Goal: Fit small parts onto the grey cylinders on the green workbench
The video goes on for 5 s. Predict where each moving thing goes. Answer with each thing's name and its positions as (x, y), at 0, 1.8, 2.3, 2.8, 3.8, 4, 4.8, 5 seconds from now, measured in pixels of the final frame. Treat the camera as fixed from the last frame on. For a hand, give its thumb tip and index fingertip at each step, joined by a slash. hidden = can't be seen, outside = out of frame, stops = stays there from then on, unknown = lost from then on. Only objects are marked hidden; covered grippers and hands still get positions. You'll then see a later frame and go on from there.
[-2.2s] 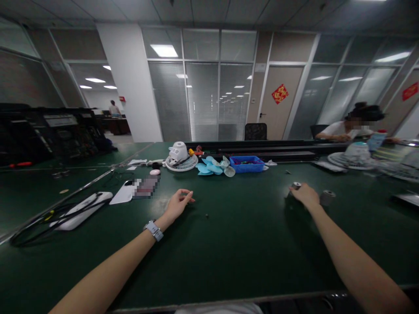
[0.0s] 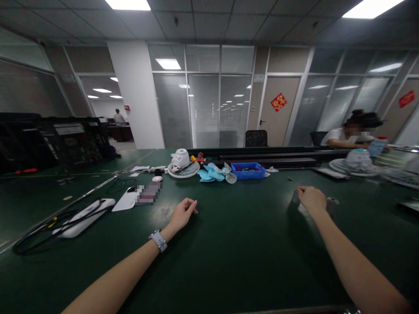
grey metal cylinder: (296, 196) (279, 191) (219, 219) (217, 221) (216, 221) (216, 221) (297, 196) (299, 197)
left hand: (197, 202)/(195, 206) (198, 201)/(194, 202) (217, 216)/(215, 209) (215, 212)/(207, 207) (211, 211)/(203, 207) (210, 220)/(204, 213) (180, 199)/(175, 209) (178, 202)/(174, 210)
right hand: (299, 189)/(297, 189) (272, 190)/(276, 191) (213, 225)/(213, 222) (213, 228)/(213, 224) (212, 229)/(212, 221) (213, 230)/(212, 219) (292, 195)/(299, 195) (290, 192)/(301, 186)

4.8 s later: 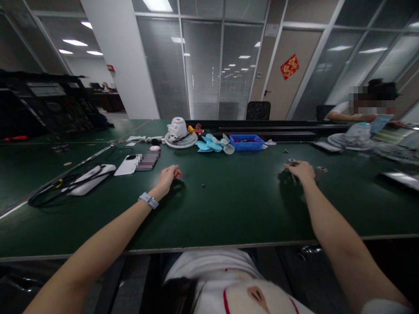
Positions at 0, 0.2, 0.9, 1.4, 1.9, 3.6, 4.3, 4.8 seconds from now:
grey metal cylinder: (291, 165) (292, 165) (292, 167) (292, 167) (292, 167) hidden (220, 178) (218, 185)
left hand: (179, 165)/(175, 173) (177, 168)/(173, 175) (184, 166)/(183, 177) (186, 166)/(184, 176) (186, 166)/(185, 177) (181, 164)/(174, 173) (200, 174)/(202, 174) (215, 184)/(220, 179)
right hand: (285, 164)/(292, 164) (284, 161)/(296, 156) (208, 194)/(200, 191) (263, 155)/(260, 148) (297, 159)/(295, 154) unknown

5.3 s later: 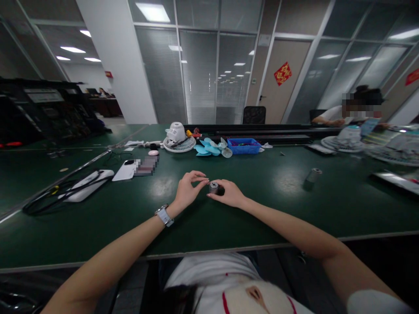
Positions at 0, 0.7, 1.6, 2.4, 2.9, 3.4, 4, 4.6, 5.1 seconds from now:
grey metal cylinder: (213, 188) (255, 160) (282, 167) stops
left hand: (208, 181)/(205, 178) (200, 184)/(199, 180) (183, 181)/(186, 177) (185, 182)/(187, 177) stops
right hand: (209, 196)/(209, 186) (248, 164)/(255, 159) (227, 179)/(224, 169) (260, 160)/(258, 157) (283, 160)/(284, 157) (283, 161)/(284, 160) (278, 164)/(285, 158) (278, 164)/(283, 161) (277, 165)/(285, 162)

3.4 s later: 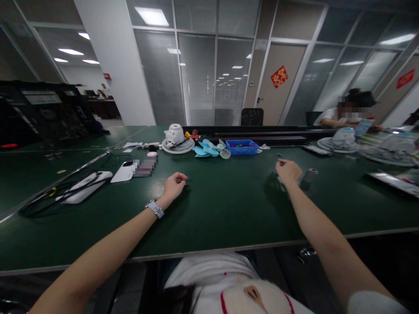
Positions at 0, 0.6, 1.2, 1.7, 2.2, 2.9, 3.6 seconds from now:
grey metal cylinder: (280, 167) (280, 165) (280, 165) (280, 165) (259, 165) (212, 186) (208, 187)
left hand: (184, 183)/(186, 179) (185, 184)/(186, 180) (186, 184)/(186, 180) (186, 184)/(186, 180) (189, 182)/(188, 180) (209, 185)/(209, 179) (202, 180)/(195, 175)
right hand: (279, 162)/(280, 161) (275, 165)/(281, 159) (275, 165)/(280, 162) (274, 165)/(282, 162) (253, 168)/(260, 165) (205, 196)/(208, 186) (205, 197)/(207, 186)

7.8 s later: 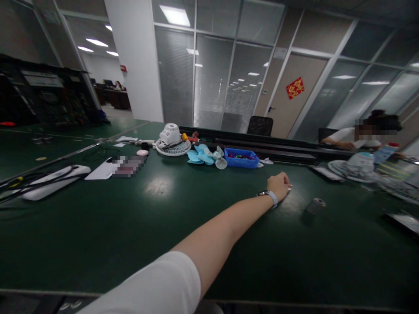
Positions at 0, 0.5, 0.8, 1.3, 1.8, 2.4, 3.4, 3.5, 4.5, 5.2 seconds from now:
grey metal cylinder: hidden hidden (284, 193) (283, 191) (283, 190) (284, 190) (191, 203) (191, 204) (289, 190) (288, 194)
left hand: (292, 186)/(290, 185) (292, 190)/(291, 184) (259, 183)/(259, 171) (178, 183)/(178, 175) (173, 182)/(174, 188) (168, 181)/(172, 188) (187, 193)/(190, 185) (185, 193)/(187, 185) (176, 188)/(177, 180) (165, 183)/(166, 176)

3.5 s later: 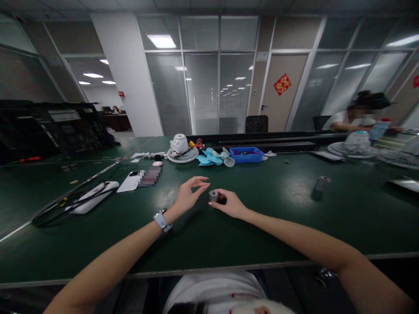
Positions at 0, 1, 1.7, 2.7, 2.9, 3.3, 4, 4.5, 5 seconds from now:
grey metal cylinder: (213, 196) (296, 175) (296, 179) stops
left hand: (207, 187)/(207, 181) (197, 186)/(195, 180) (185, 185)/(184, 180) (189, 188)/(188, 184) (189, 188)/(187, 182) (190, 188)/(188, 183) (190, 189)/(188, 186) stops
right hand: (210, 205)/(210, 194) (289, 175)/(297, 173) (211, 216)/(201, 203) (301, 170)/(298, 168) (301, 169)/(298, 167) (300, 170)/(297, 168) (301, 170)/(297, 170) (299, 170)/(298, 169) (293, 169)/(298, 168)

